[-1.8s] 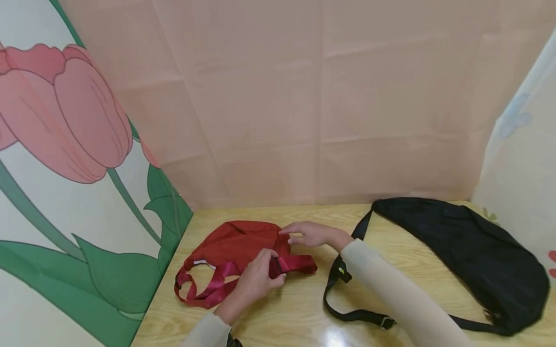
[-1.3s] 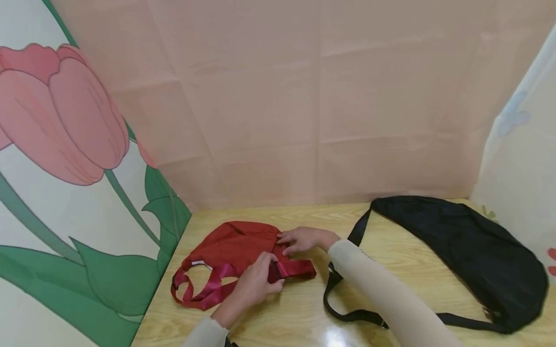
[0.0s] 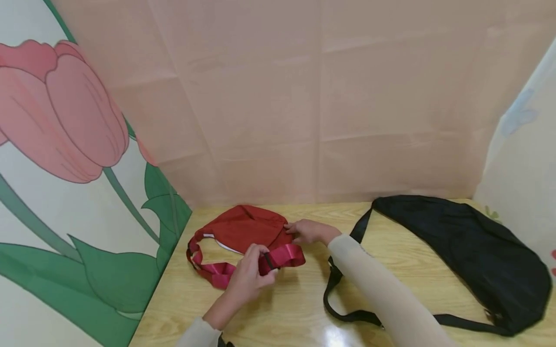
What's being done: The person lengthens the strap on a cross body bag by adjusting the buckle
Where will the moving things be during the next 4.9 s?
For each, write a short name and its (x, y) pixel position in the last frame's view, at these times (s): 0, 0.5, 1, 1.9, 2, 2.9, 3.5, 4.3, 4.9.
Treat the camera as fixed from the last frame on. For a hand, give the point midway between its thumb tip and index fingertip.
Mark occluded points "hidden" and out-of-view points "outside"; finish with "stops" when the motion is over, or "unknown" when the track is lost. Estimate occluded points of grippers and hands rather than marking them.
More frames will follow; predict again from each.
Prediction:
red cross body bag: (246, 229) (245, 229) (245, 228) (250, 229) (250, 229) (255, 229) stops
left hand: (282, 263) (276, 251) (265, 243) (257, 249) (256, 250) (252, 248) (258, 247) (256, 247) (262, 246)
right hand: (299, 238) (298, 238) (293, 242) (278, 253) (278, 251) (289, 245) (280, 253) (291, 246) (281, 255)

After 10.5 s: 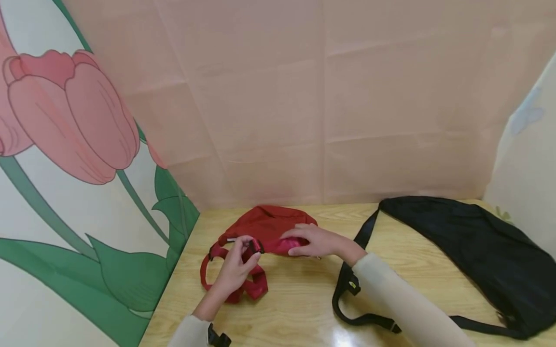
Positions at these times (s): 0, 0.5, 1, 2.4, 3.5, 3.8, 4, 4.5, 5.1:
red cross body bag: (269, 228) (268, 229) (269, 229) (269, 230) (270, 231) (270, 232) (268, 233) (252, 229) (230, 226)
left hand: (267, 247) (269, 251) (275, 254) (305, 289) (298, 300) (287, 247) (282, 234) (254, 240) (233, 240)
right hand: (295, 247) (300, 245) (303, 246) (336, 263) (327, 300) (313, 329) outside (322, 341) (337, 288)

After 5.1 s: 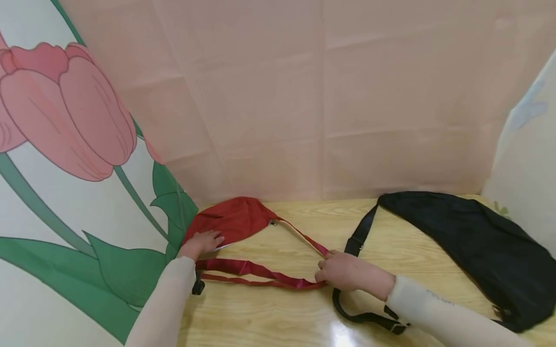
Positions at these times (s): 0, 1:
right hand: (336, 284) (331, 272)

